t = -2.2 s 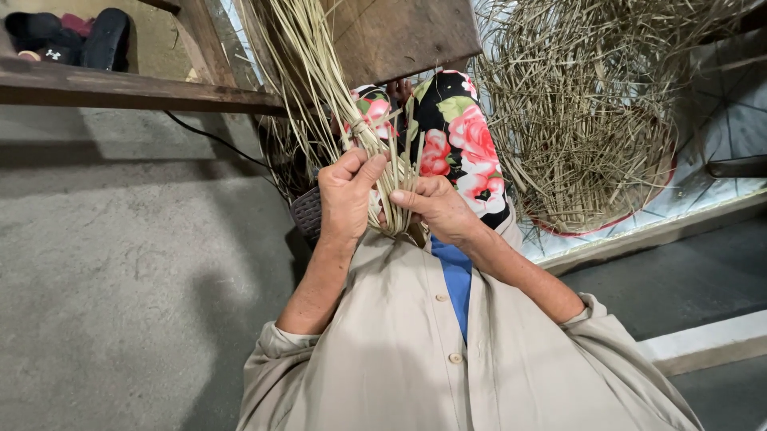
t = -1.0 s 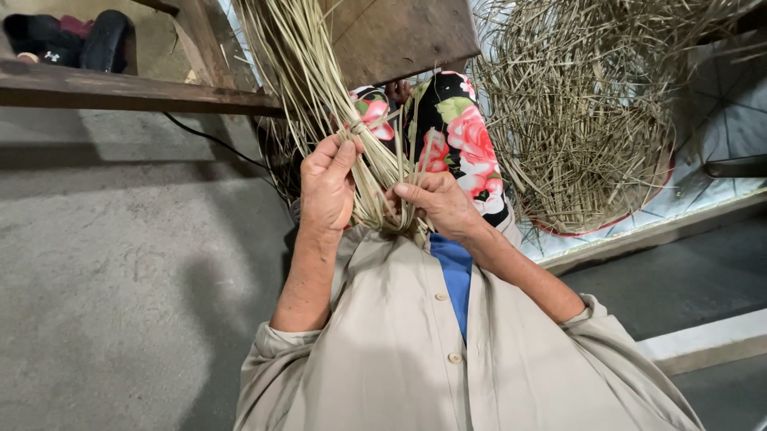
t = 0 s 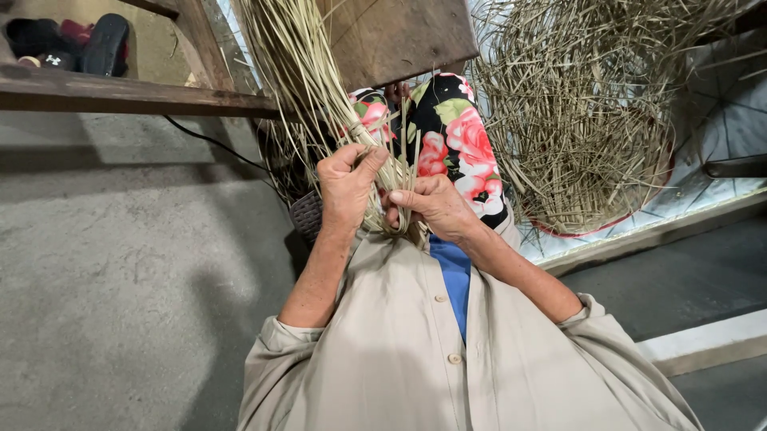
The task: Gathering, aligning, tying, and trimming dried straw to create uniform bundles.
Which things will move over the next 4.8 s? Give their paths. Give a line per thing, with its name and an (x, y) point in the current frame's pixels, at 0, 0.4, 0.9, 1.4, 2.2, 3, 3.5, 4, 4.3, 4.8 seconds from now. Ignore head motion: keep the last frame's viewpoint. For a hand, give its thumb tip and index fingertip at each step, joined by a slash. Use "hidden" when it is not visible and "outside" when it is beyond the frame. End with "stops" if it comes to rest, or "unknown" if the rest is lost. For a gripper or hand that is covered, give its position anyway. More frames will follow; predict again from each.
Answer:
left hand: (386, 146)/(383, 156) (389, 140)/(389, 147) (377, 135)/(379, 146) (377, 131)/(379, 141) (358, 130)/(376, 149) (383, 146)/(374, 161) (373, 131)/(368, 140) (346, 124)/(360, 137) (357, 135)/(368, 159) (389, 150)/(382, 144)
right hand: (390, 197)/(390, 203) (388, 200)/(392, 208) (388, 201)/(388, 208) (386, 197)/(385, 204) (389, 188)/(388, 194) (393, 181)/(388, 183) (390, 190)/(387, 195) (397, 181)/(393, 187) (393, 174)/(386, 189) (382, 185)/(385, 202)

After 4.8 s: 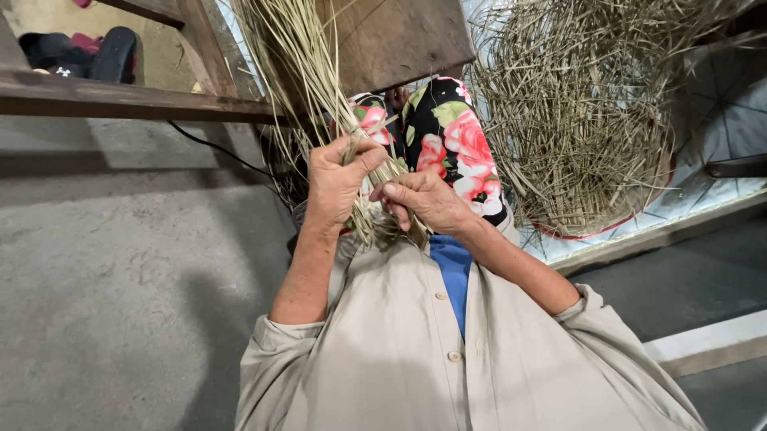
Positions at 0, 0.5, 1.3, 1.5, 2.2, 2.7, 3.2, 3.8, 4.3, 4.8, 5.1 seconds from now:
tied bundle of dried straw: (348, 121) (344, 119) (350, 122) (350, 122) (350, 122) (350, 122) (353, 120) (379, 160) (378, 155) stops
loose bunch of straw strands: (324, 144) (325, 140) (311, 163) (213, 165) (283, 163) (288, 161) (139, 105) (282, 161) (293, 166) (298, 165) (305, 163)
left hand: (388, 150)/(380, 145) (397, 154)/(397, 147) (299, 143)/(319, 166) (260, 185)/(221, 205) (380, 168)/(382, 123) (396, 178)/(389, 182) (222, 117)/(214, 86) (366, 164)/(364, 174) (388, 172)/(380, 184) (407, 175)/(397, 174) (403, 173)/(395, 180)
right hand: (381, 186)/(385, 202) (381, 183)/(385, 202) (428, 131)/(454, 115) (518, 93)/(506, 103) (396, 183)/(395, 165) (404, 172)/(401, 159) (384, 159)/(381, 149) (442, 196)/(431, 168) (411, 156)/(402, 133) (409, 162)/(405, 158) (399, 186)/(395, 154)

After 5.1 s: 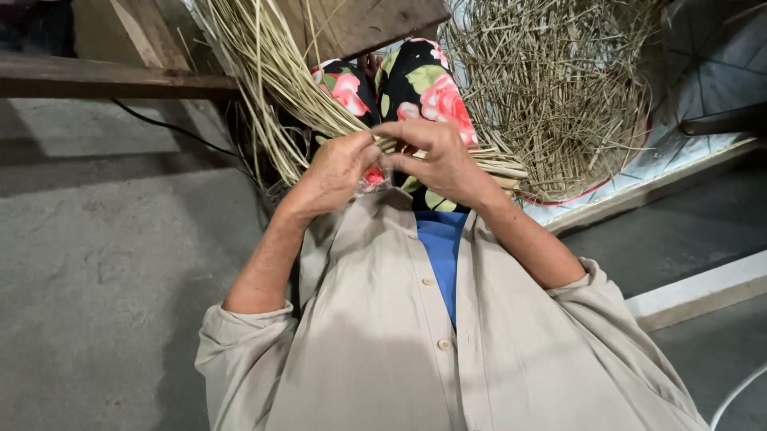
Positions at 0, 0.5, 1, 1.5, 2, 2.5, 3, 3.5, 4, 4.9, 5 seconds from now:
tied bundle of dried straw: (357, 127) (358, 127) (365, 133) (365, 130) (357, 126) (370, 134) (377, 137) (388, 112) (390, 115) (403, 93) (402, 99)
loose bunch of straw strands: (273, 144) (273, 147) (250, 147) (262, 141) (261, 144) (249, 137) (260, 135) (270, 127) (284, 132) (303, 140) (312, 141)
left hand: (382, 149)/(374, 158) (384, 153)/(379, 155) (374, 145)/(360, 158) (380, 148)/(356, 164) (392, 147)/(386, 147) (382, 144)/(370, 152) (380, 132)/(371, 139) (361, 145)/(364, 130) (398, 154)/(394, 144) (400, 229)/(398, 219) (395, 242)/(385, 238)
right hand: (378, 163)/(372, 129) (398, 127)/(389, 124) (409, 150)/(410, 127) (420, 110)/(412, 103) (388, 145)/(387, 140) (405, 169)/(405, 141) (401, 162)/(405, 151) (410, 140)/(410, 156) (414, 134)/(408, 158) (425, 119)/(419, 137) (423, 123)/(418, 145)

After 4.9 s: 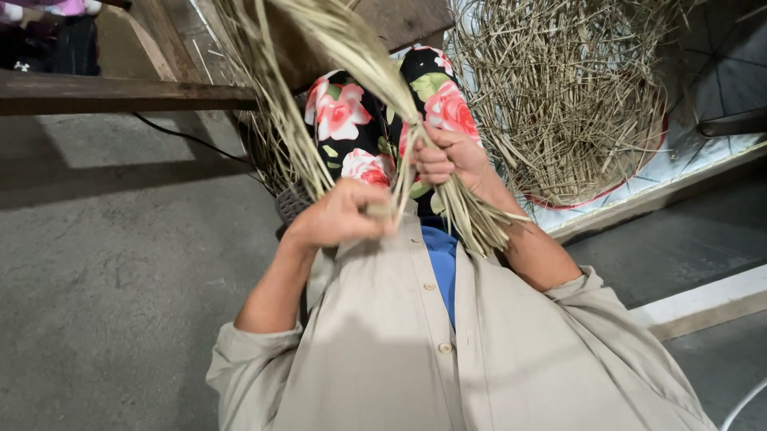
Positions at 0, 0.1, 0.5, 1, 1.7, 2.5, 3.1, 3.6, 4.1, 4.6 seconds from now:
tied bundle of dried straw: (400, 102) (399, 108) (388, 122) (378, 128) (375, 128) (366, 114) (357, 117) (377, 108) (372, 110) (369, 111)
loose bunch of straw strands: (302, 150) (310, 151) (276, 134) (282, 130) (278, 139) (277, 132) (270, 120) (263, 90) (253, 131) (266, 133)
left hand: (398, 235)/(395, 226) (392, 248)/(382, 244) (376, 143)/(370, 141) (371, 141)/(363, 139) (381, 146)/(386, 142) (377, 133)/(368, 126) (378, 169)/(371, 157) (343, 146)/(335, 130) (355, 137)/(352, 125) (366, 136)/(366, 117)
right hand: (424, 125)/(418, 144) (422, 130)/(417, 152) (417, 147)/(402, 162) (395, 155)/(395, 160) (397, 155)/(396, 166) (386, 158)/(380, 156) (373, 154)/(377, 148) (384, 139)/(394, 146) (381, 144)/(390, 150) (380, 135)/(380, 154)

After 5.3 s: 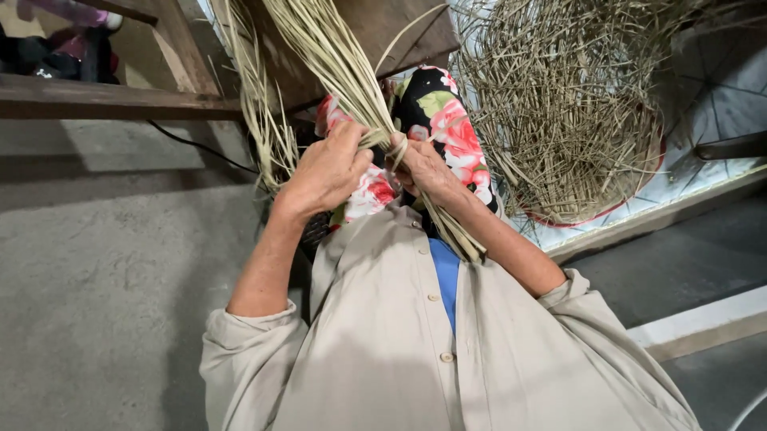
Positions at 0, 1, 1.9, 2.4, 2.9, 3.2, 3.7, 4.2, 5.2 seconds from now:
tied bundle of dried straw: (378, 123) (374, 129) (380, 144) (375, 149) (372, 145) (376, 154) (378, 165) (368, 145) (368, 151)
loose bunch of straw strands: (270, 141) (268, 139) (269, 102) (275, 107) (263, 91) (269, 100) hidden hidden hidden
left hand: (368, 157)/(367, 138) (367, 166)/(368, 172) (373, 155)/(368, 158) (380, 160)/(374, 168) (358, 147)/(359, 149) (366, 156)/(368, 160) (372, 167)/(358, 171) (372, 129)/(356, 128) (362, 163)/(357, 163)
right hand: (391, 134)/(393, 165) (382, 147)/(384, 171) (385, 138)/(387, 164) (371, 169)/(369, 169) (379, 175)/(379, 174) (386, 179)/(378, 186) (386, 196)/(377, 186) (383, 186)/(386, 182) (374, 186)/(368, 178)

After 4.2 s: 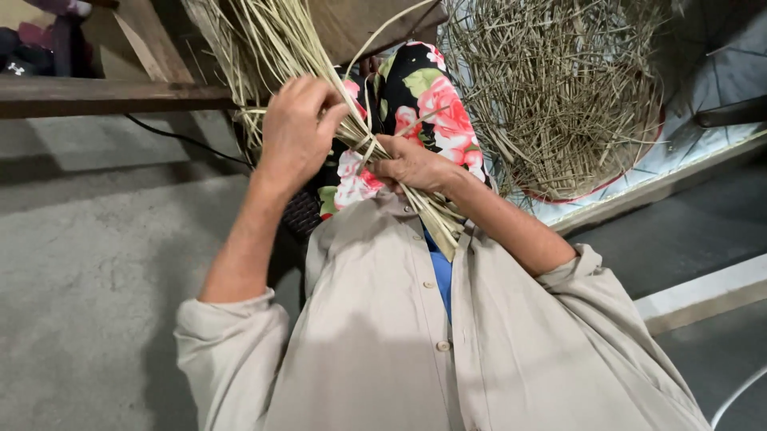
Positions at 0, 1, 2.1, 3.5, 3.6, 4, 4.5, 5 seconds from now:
tied bundle of dried straw: (351, 128) (352, 134) (334, 128) (329, 129) (328, 131) (328, 128) (328, 129) (335, 131)
left hand: (354, 110)/(337, 110) (346, 147)/(340, 147) (354, 145)/(347, 143) (345, 135)/(350, 148) (344, 133)/(348, 147) (340, 134)/(345, 138) (341, 147)/(338, 134) (355, 152)/(348, 155)
right hand: (370, 170)/(372, 166) (360, 171)/(353, 163) (379, 161)/(358, 135) (370, 168)/(370, 168) (356, 150)/(361, 127) (350, 147)/(348, 136) stops

